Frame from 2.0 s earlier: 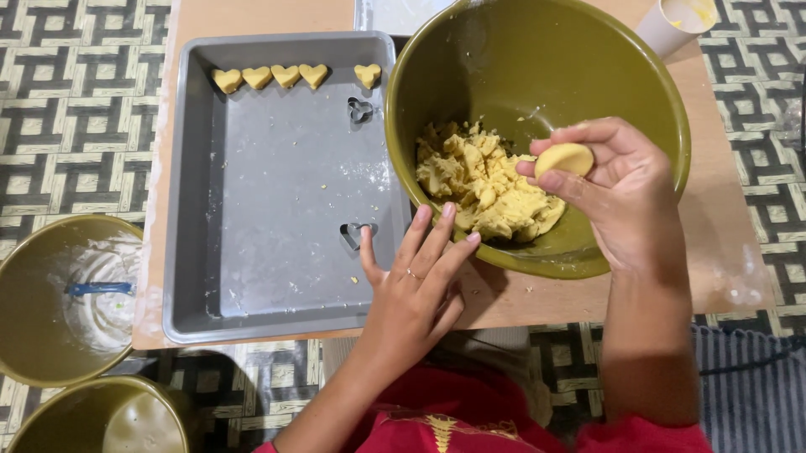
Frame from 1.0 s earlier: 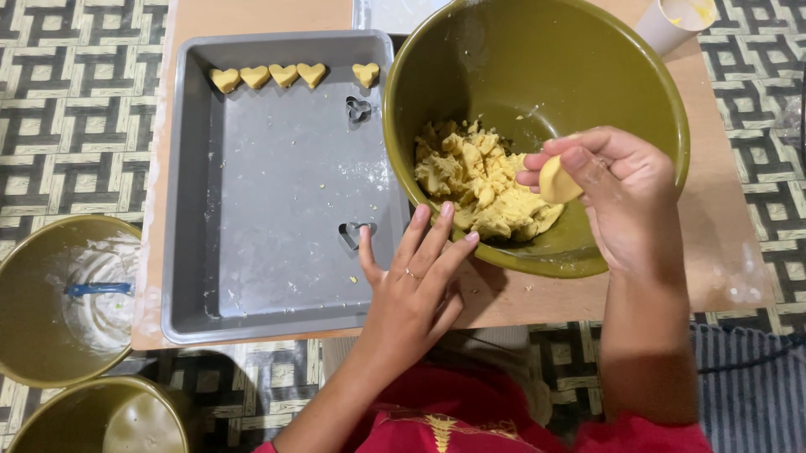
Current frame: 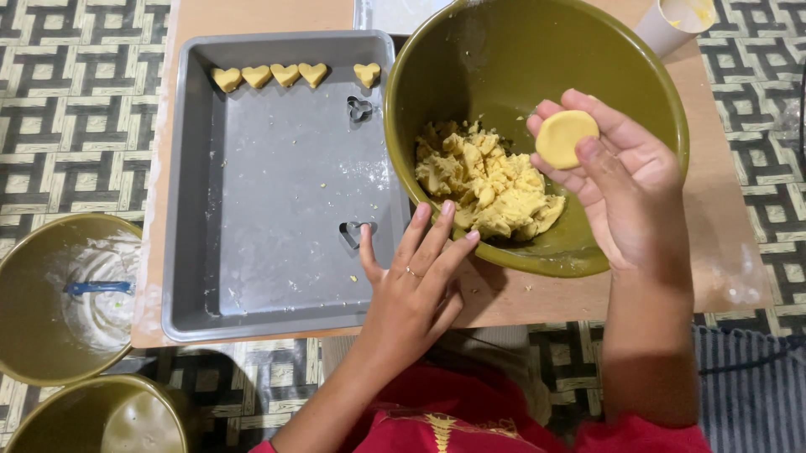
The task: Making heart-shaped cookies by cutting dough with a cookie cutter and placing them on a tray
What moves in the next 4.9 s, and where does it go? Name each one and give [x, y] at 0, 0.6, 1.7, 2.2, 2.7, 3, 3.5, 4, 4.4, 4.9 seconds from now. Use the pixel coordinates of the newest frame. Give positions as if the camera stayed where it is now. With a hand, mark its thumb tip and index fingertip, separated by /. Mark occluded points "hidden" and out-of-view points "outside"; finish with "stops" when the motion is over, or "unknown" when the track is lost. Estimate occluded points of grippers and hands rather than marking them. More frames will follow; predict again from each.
metal heart-shaped cookie cutter: [355, 234] [355, 234] hidden [356, 239] [348, 193] [643, 118] [645, 116] [645, 120] stops
flat yellow cookie dough piece: [567, 138] [580, 139] [591, 121] [589, 119] [615, 117] [636, 107] [632, 114] [636, 115] [637, 115] [643, 115]
left hand: [451, 285]/[473, 237] [450, 284]/[474, 237] [394, 254]/[387, 198] [359, 253]/[339, 230] [355, 215]/[331, 178] [604, 127]/[601, 69] [631, 134]/[634, 82] [630, 131]/[632, 95] [634, 138]/[634, 95] [639, 131]/[646, 107]
right hand: [574, 148]/[567, 103] [563, 161]/[577, 105] [627, 125]/[604, 83] [639, 156]/[605, 89] [723, 131]/[634, 76] [719, 123]/[658, 63] [702, 133]/[660, 77] stops

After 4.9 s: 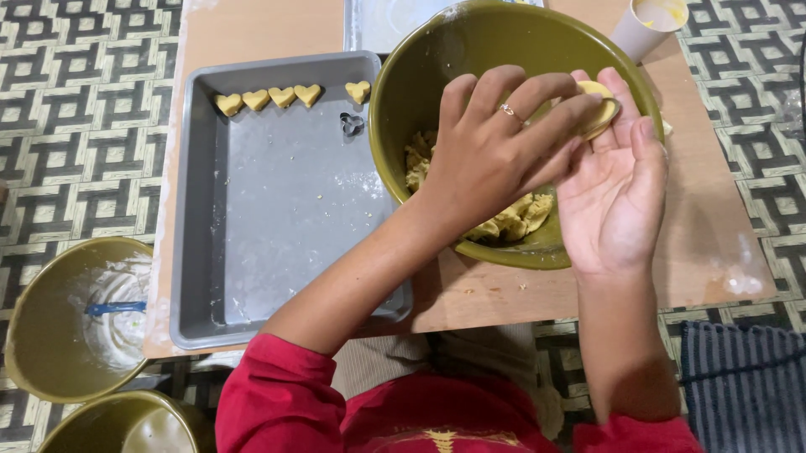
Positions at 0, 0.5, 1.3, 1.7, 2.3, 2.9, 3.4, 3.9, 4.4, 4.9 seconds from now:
metal heart-shaped cookie cutter: [594, 113] [592, 116] [588, 119] [589, 119] [580, 115] [581, 109] [582, 106] [583, 109] [571, 120] [570, 124]
flat yellow cookie dough piece: [593, 108] [591, 110] [587, 112] [587, 112] [583, 110] [582, 106] [582, 103] [582, 107] [571, 118] [573, 123]
left hand: [585, 122]/[588, 100] [579, 116]/[582, 109] [580, 118]/[574, 117] [580, 116]/[573, 118] [576, 104]/[577, 89] [562, 111]/[563, 82] [555, 113]/[562, 72] [568, 126]/[565, 74] [556, 135]/[556, 83] [560, 133]/[555, 94]
right hand: [644, 124]/[611, 76] [648, 125]/[606, 79] [648, 127]/[599, 80] [650, 130]/[599, 78] [636, 122]/[604, 79] [624, 119]/[601, 77] [578, 136]/[611, 65] [603, 126]/[612, 67] [606, 119]/[602, 67] [600, 109]/[600, 59]

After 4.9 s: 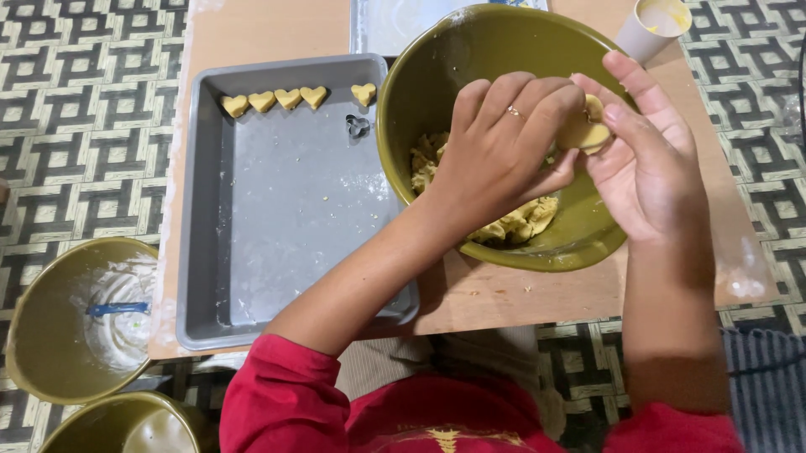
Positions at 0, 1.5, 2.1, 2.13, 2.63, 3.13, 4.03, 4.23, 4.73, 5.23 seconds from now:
metal heart-shaped cookie cutter: [583, 127] [584, 126] [581, 129] [581, 129] [580, 130] hidden hidden outside [65, 153] [86, 154]
flat yellow cookie dough piece: [584, 126] [585, 127] hidden hidden hidden hidden [468, 70] [355, 40] [336, 80] [345, 96]
left hand: [573, 135]/[569, 97] [573, 130]/[569, 99] [571, 142]/[569, 107] [571, 142]/[569, 107] [576, 142]/[569, 108] [565, 141]/[567, 115] [86, 90]/outside outside [68, 163]/[45, 170] [90, 165]/[60, 170]
right hand: [611, 112]/[611, 63] [581, 129]/[587, 98] [573, 135]/[569, 113] [573, 136]/[569, 113] [567, 136]/[562, 112] [558, 134]/[549, 114] [470, 72]/[460, 57] [351, 46]/[356, 40] [336, 86]/[330, 73] [351, 97]/[337, 89]

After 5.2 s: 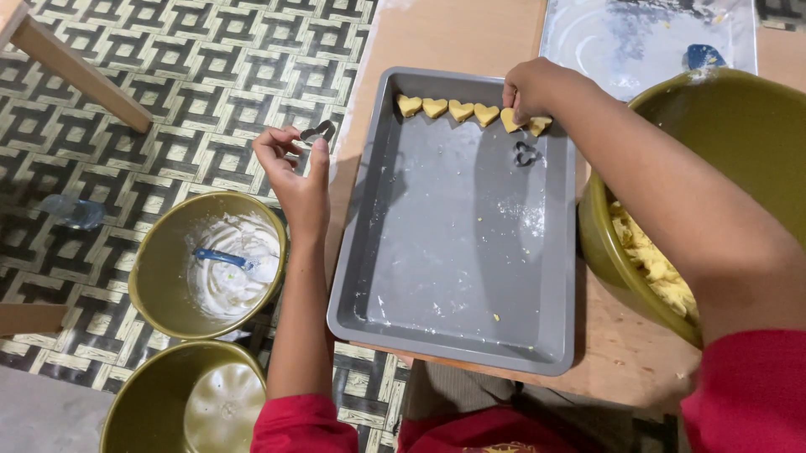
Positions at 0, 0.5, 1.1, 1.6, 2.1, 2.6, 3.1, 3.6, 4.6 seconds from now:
metal heart-shaped cookie cutter: [317, 132] [318, 136] [321, 136] [321, 136] [466, 239] [539, 284] [549, 289] [549, 281] [549, 281]
left hand: [315, 143]/[290, 140] [317, 145]/[292, 142] [320, 144]/[294, 141] [320, 145]/[296, 143] [470, 253]/[445, 224] [535, 308]/[532, 267] [551, 309]/[543, 264] [646, 343]/[691, 299] [641, 337]/[687, 298]
right hand: [523, 123]/[508, 112] [537, 103]/[510, 106] [525, 119]/[516, 118] [530, 93]/[522, 95] [723, 213]/[690, 180] [648, 228]/[651, 209] [678, 211]/[671, 200] [670, 229]/[650, 200] [648, 214]/[660, 192]

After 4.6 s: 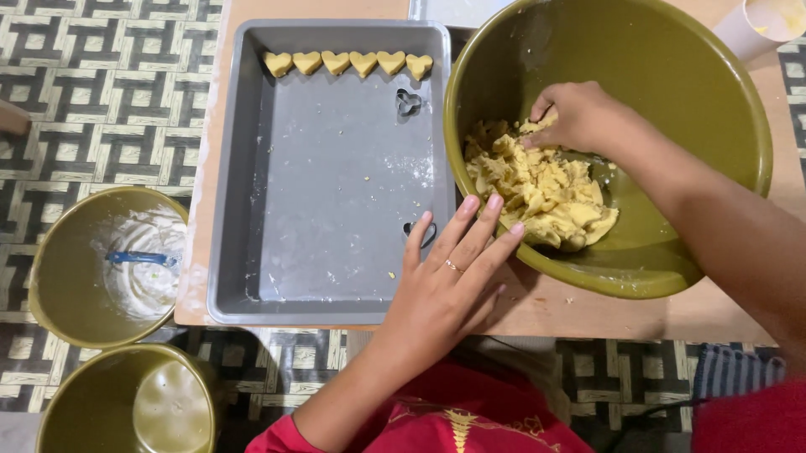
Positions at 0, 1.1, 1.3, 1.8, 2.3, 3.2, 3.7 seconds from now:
small crumbly clump of yellow dough: [539, 125] [567, 133] [570, 134] [552, 132] [524, 117] [514, 118] [531, 104]
right hand: [520, 148]/[534, 123] [564, 124]/[566, 129] [568, 127]/[576, 116] [563, 144]/[571, 134] [528, 132]/[514, 99] [502, 144]/[506, 102] [518, 122]/[519, 103]

